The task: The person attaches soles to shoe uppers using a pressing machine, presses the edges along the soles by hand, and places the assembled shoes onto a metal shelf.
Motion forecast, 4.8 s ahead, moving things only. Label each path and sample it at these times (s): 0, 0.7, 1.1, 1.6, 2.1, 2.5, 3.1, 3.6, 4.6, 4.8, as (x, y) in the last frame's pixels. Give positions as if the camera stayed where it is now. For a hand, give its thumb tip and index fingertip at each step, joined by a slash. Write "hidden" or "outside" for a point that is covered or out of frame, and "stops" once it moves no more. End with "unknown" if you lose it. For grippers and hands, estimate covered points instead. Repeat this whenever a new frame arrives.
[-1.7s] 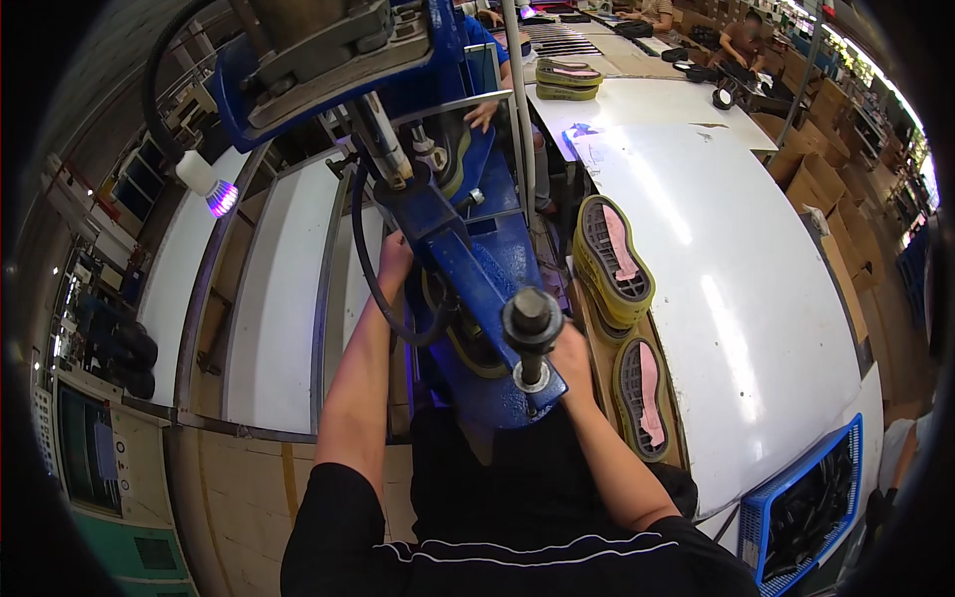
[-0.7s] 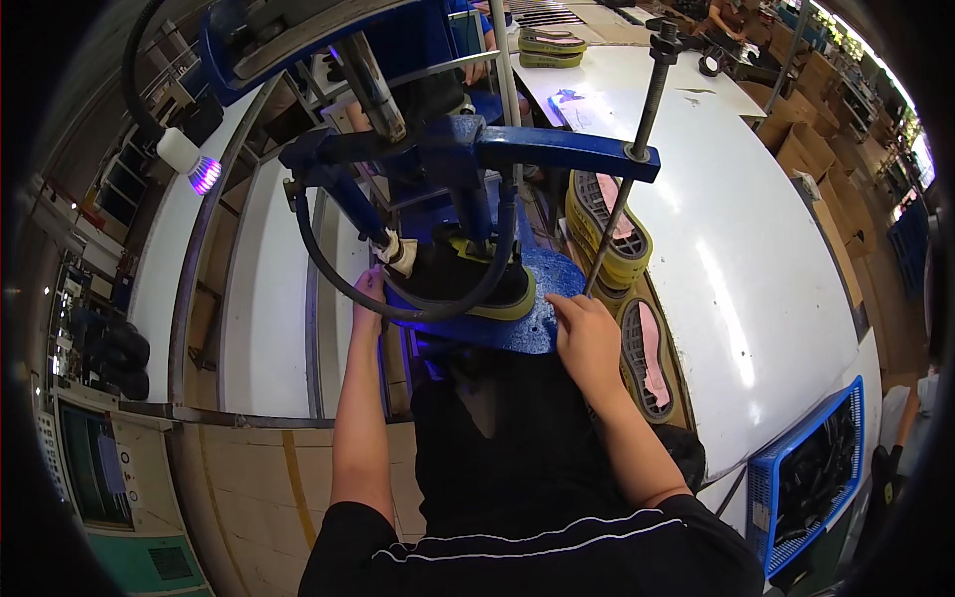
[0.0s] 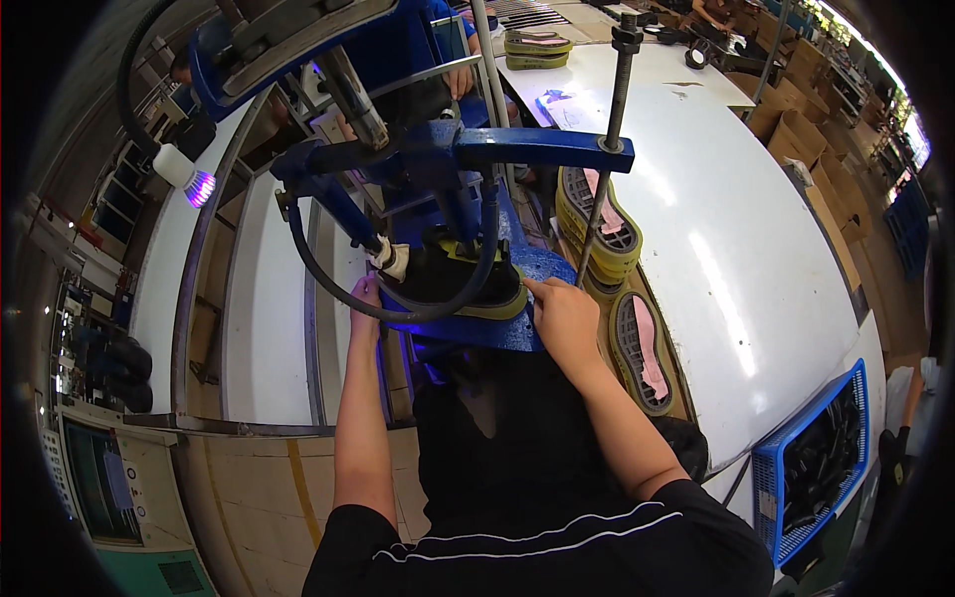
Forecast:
black ankle boot with yellow tab: (457, 275) (460, 272) (456, 274) (455, 303) (477, 301) (471, 285) (482, 286) (479, 275) (461, 285) (459, 293)
blue swivelling press platform with clamp arm: (480, 310) (477, 305) (464, 310) (460, 319) (470, 315) (467, 303) (478, 310) (477, 300) (450, 324) (449, 326)
olive sole mould with pink strip: (466, 304) (470, 301) (472, 312) (477, 330) (478, 336) (464, 311) (475, 313) (473, 302) (470, 308) (456, 329)
thin silver marking pen: (531, 287) (534, 286) (525, 267) (498, 279) (534, 301) (563, 305) (567, 307) (571, 307) (502, 234) hidden
left hand: (372, 274)/(382, 278) (372, 283)/(384, 289) (391, 350)/(399, 358) (473, 388)/(490, 393) (553, 351)/(573, 343) (578, 319)/(598, 320) (375, 265)/(391, 287) (371, 269)/(388, 280) (501, 382)/(517, 386) (522, 375)/(547, 377)
right hand: (541, 299)/(530, 283) (543, 292)/(532, 280) (530, 274)/(520, 262) (512, 286)/(499, 274) (549, 305)/(531, 298) (578, 312)/(560, 306) (581, 315)/(561, 308) (581, 319)/(567, 305) (513, 240)/(498, 232) (507, 247)/(494, 241)

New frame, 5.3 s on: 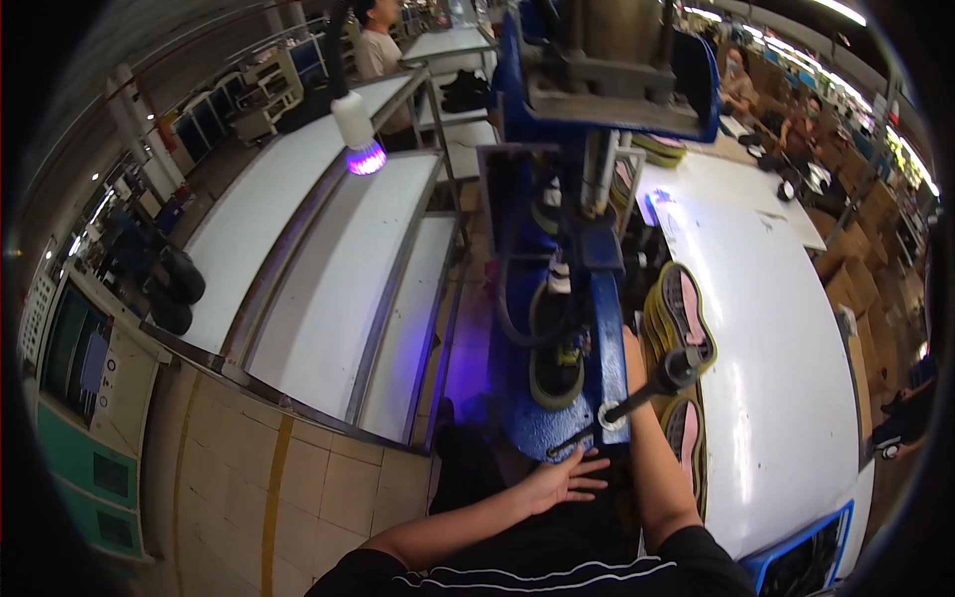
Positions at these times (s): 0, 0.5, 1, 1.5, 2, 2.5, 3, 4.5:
black ankle boot with yellow tab: (555, 343) (555, 343) (555, 343) (555, 343) (555, 343) (553, 331) (511, 329) (390, 296)
thin silver marking pen: hidden hidden hidden (591, 428) (618, 383) (583, 385) (592, 386) (476, 463)
left hand: (578, 445)/(596, 453) (579, 445)/(596, 452) (577, 448)/(591, 454) (579, 442)/(594, 451) (585, 440)/(604, 458) (493, 402)/(522, 417) (510, 317)/(485, 305) (357, 297)/(389, 275)
right hand: (593, 348)/(587, 337) (591, 392)/(596, 387) (571, 418)/(561, 404) (580, 424)/(580, 410) (623, 380)/(618, 356) (558, 362)/(585, 333) (573, 356)/(558, 339) (445, 436)/(464, 369)

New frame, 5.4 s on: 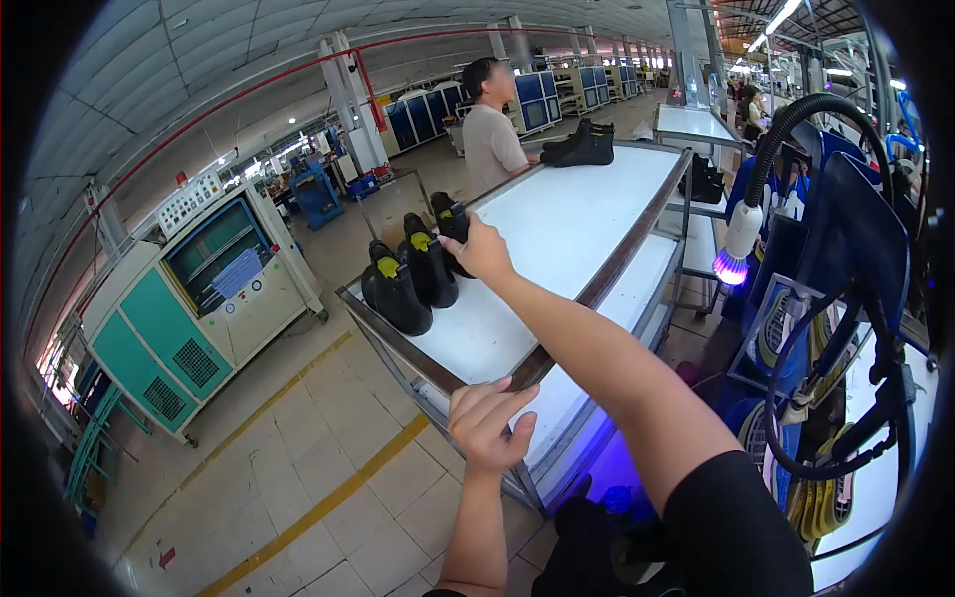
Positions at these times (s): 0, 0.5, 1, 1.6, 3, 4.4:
black ankle boot with yellow tab: (454, 233) (465, 224) (642, 197) stops
thin silver marking pen: (452, 243) (514, 313) (612, 425) hidden (880, 470) (833, 520)
left hand: (537, 407)/(531, 388) (547, 409)/(543, 388) (509, 386)/(516, 375) (488, 384)/(493, 361) (713, 528)/(724, 472) (764, 479)/(765, 448)
right hand: (445, 236)/(466, 220) (439, 240)/(468, 243) (580, 400)/(577, 387) unknown

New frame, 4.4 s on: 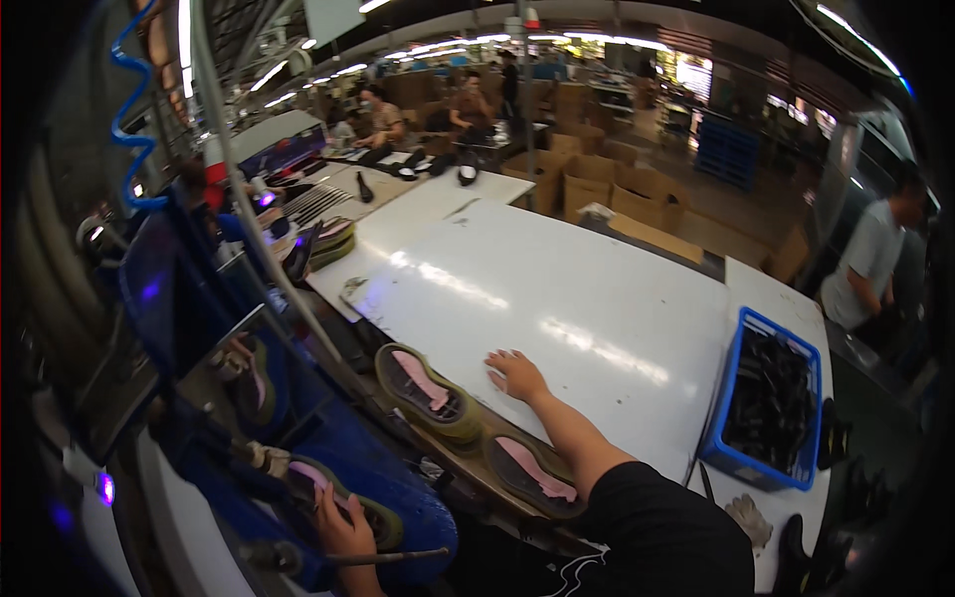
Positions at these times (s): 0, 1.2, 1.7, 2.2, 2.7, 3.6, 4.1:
left hand: (358, 500)/(328, 486) (342, 447)/(308, 438) (328, 435)/(291, 431) (324, 436)/(286, 434) (331, 439)/(287, 436) (350, 470)/(313, 457) (354, 477)/(327, 464)
right hand: (492, 372)/(489, 361) (460, 352)/(457, 338) (475, 351)/(470, 340) (470, 354)/(464, 341) (492, 348)/(486, 342) (499, 363)/(494, 353) (509, 367)/(504, 357)

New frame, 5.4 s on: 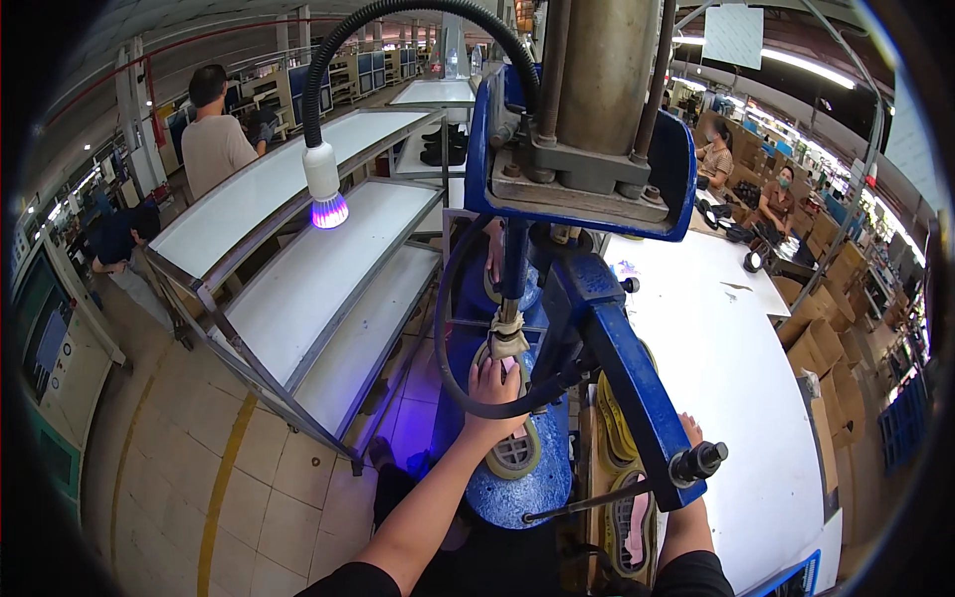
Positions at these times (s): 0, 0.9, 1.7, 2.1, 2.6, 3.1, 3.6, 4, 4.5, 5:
left hand: (530, 397)/(514, 364) outside/(521, 562) outside outside (514, 529)/(533, 517) (533, 381)/(517, 372) (537, 385)/(508, 359) (524, 390)/(506, 358) (538, 394)/(519, 363) (523, 384)/(503, 358)
right hand: (677, 429)/(681, 419) (688, 427)/(692, 416) (683, 421)/(687, 412) (686, 424)/(689, 413) (686, 423)/(690, 412) (685, 424)/(690, 412) (684, 423)/(687, 411) (680, 425)/(684, 413) (741, 474)/(750, 468) (704, 560)/(706, 554)

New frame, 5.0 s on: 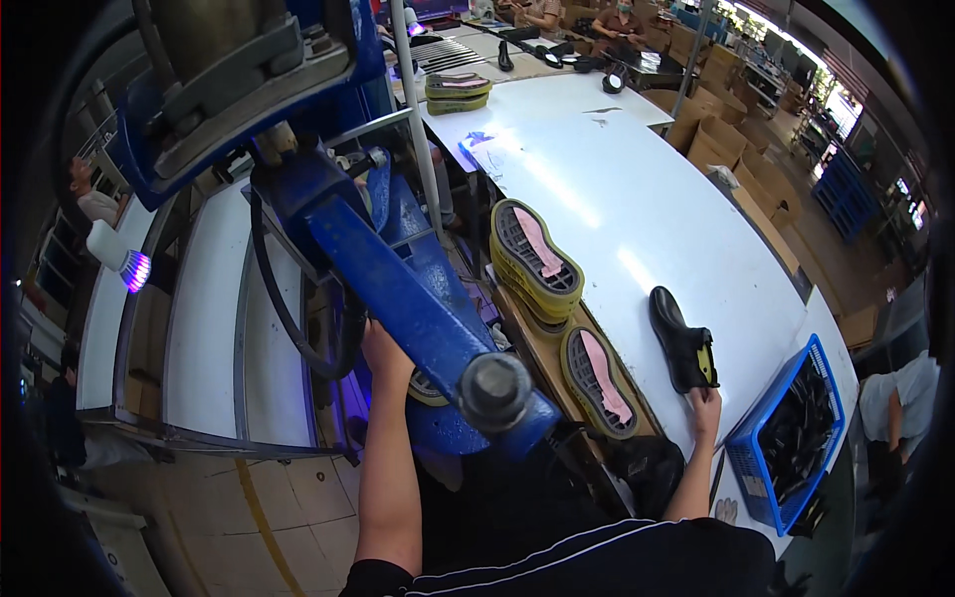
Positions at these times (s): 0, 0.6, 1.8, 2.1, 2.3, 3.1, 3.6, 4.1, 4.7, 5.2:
black ankle boot with yellow tab: (683, 343) (668, 354) (509, 136) (509, 136) (509, 136) (509, 136) (509, 136) (509, 136) hidden hidden
thin silver marking pen: hidden hidden (573, 239) (610, 291) (628, 325) (669, 392) (653, 381) (646, 386) (639, 385) (639, 319)
thin black cable: hidden hidden hidden hidden hidden (557, 457) (557, 457) (561, 462) (527, 455) (526, 463)
left hand: (411, 307)/(380, 292) (405, 306)/(373, 291) (410, 308)/(379, 292) (407, 304)/(376, 287) (406, 299)/(375, 283) (400, 298)/(376, 283) (411, 469)/(423, 474) (562, 486)/(556, 474) (530, 430)/(539, 435) (450, 444)/(453, 452)
right hand: (697, 384)/(697, 377) (657, 395)/(667, 389) (561, 237)/(562, 227) (595, 277)/(590, 269) (612, 322)/(608, 309) (658, 362)/(655, 370) (644, 347)/(640, 353) (638, 349)/(631, 356) (628, 349)/(623, 354) (625, 307)/(624, 297)

